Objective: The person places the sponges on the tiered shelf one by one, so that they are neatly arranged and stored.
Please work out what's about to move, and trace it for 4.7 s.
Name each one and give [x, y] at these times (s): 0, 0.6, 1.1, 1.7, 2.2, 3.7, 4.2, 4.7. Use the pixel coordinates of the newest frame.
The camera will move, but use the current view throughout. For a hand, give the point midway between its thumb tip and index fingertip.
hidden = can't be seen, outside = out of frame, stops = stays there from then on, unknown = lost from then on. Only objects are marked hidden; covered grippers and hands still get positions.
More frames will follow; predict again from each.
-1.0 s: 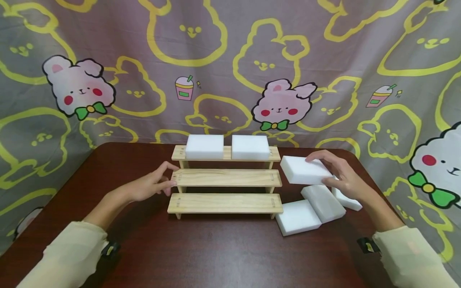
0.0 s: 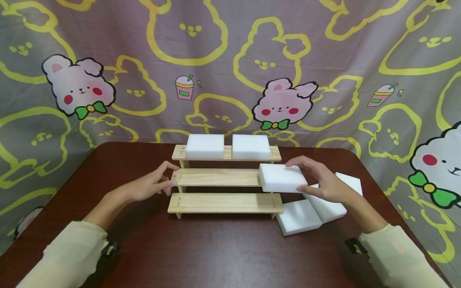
white rectangular sponge: [282, 178] [272, 179] [262, 181] [253, 181] [248, 179] [221, 178] [214, 178] [208, 178]
right hand: [290, 178] [280, 180] [272, 182] [264, 183] [258, 182] [232, 182] [224, 183] [218, 184]

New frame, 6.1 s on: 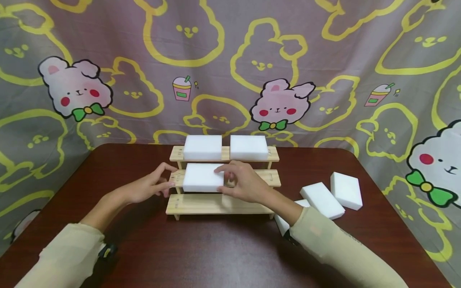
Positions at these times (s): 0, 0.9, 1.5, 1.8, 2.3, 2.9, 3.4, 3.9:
right hand: [215, 181] [214, 179] [214, 179] [214, 178] [213, 177] [213, 176] [216, 175] [238, 179]

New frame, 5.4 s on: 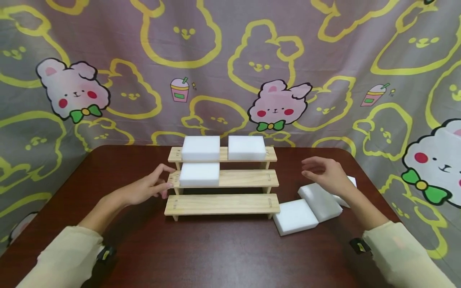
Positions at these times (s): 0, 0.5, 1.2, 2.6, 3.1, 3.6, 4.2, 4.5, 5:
white rectangular sponge: [347, 190] [347, 190] [342, 189] [328, 176] [323, 164] [318, 164] [314, 162] [313, 162] [310, 164]
right hand: [303, 169] [323, 168] [338, 175] [332, 176] [328, 165] [322, 165] [319, 164] [318, 164] [315, 166]

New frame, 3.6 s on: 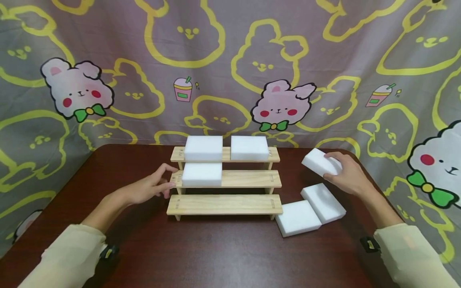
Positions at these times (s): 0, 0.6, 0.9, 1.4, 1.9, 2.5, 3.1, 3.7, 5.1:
white rectangular sponge: [321, 165] [317, 163] [316, 163] [313, 166] [306, 171] [302, 179] [296, 182] [288, 182] [265, 180]
right hand: [326, 166] [322, 165] [322, 165] [318, 167] [310, 174] [306, 181] [299, 184] [291, 185] [270, 184]

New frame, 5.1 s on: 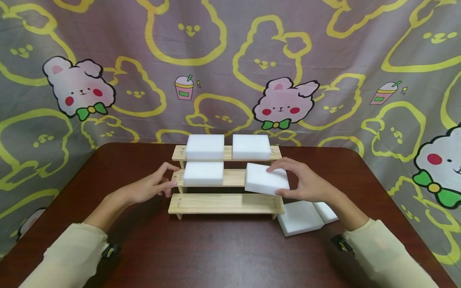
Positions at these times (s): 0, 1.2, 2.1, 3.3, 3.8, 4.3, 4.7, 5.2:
white rectangular sponge: [267, 179] [254, 179] [255, 179] [252, 176] stops
right hand: [271, 183] [258, 183] [270, 183] [267, 180] [265, 178] [265, 177] [266, 176] [289, 174]

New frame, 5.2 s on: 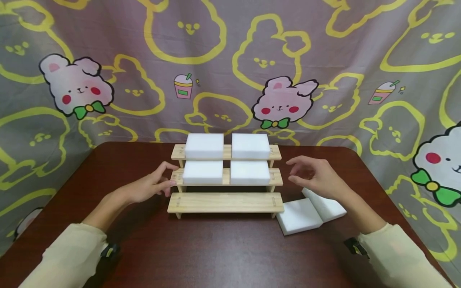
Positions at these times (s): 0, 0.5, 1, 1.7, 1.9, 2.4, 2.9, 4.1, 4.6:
white rectangular sponge: [325, 205] [325, 205] [325, 205] [322, 192] [318, 189] [318, 190] [320, 191] [312, 182] [308, 184]
right hand: [288, 173] [305, 177] [315, 184] [316, 179] [316, 178] [317, 185] [320, 191] [316, 182] [312, 186]

